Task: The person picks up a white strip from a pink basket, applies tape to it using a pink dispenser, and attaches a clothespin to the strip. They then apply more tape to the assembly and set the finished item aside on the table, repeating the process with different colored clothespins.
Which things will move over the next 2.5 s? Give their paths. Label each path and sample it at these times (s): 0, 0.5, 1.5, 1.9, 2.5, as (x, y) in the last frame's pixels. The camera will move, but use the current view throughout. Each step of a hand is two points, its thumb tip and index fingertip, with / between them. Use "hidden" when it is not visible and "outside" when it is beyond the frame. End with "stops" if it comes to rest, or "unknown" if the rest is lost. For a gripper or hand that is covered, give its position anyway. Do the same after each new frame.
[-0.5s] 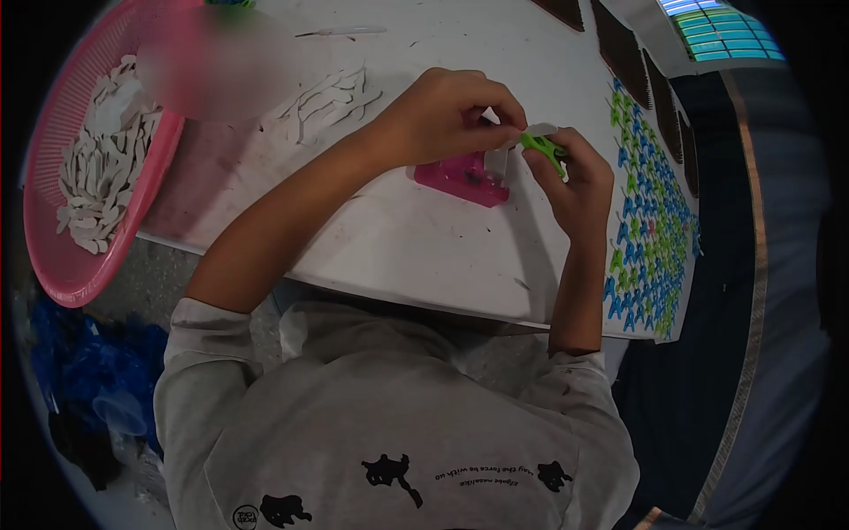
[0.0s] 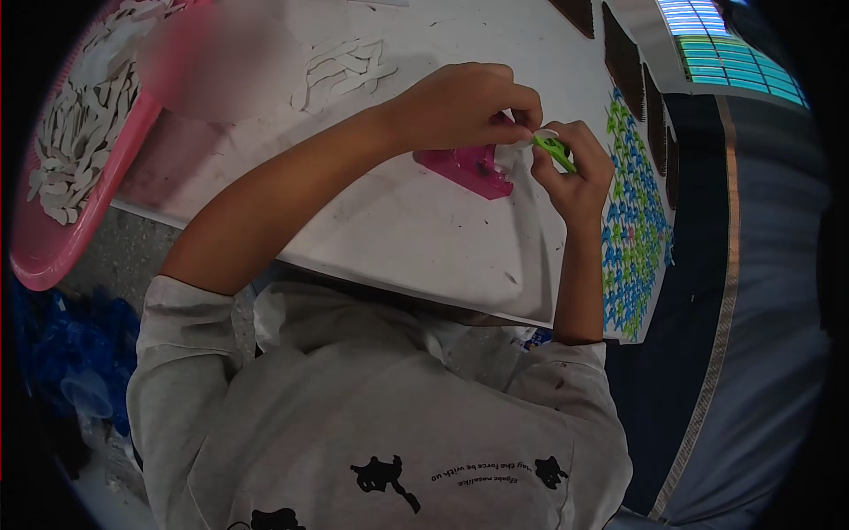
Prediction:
green clothespin with white strip: (553, 150) (546, 147) (539, 151) (534, 153) (533, 158)
left hand: (521, 135)/(526, 125) (512, 133)/(517, 123) (494, 104)/(494, 99) (490, 97)/(486, 92) (488, 98)/(485, 94)
right hand: (533, 150)/(545, 130) (528, 150)/(539, 131) (526, 154)/(532, 135) (524, 157)/(527, 137) (527, 164)/(530, 146)

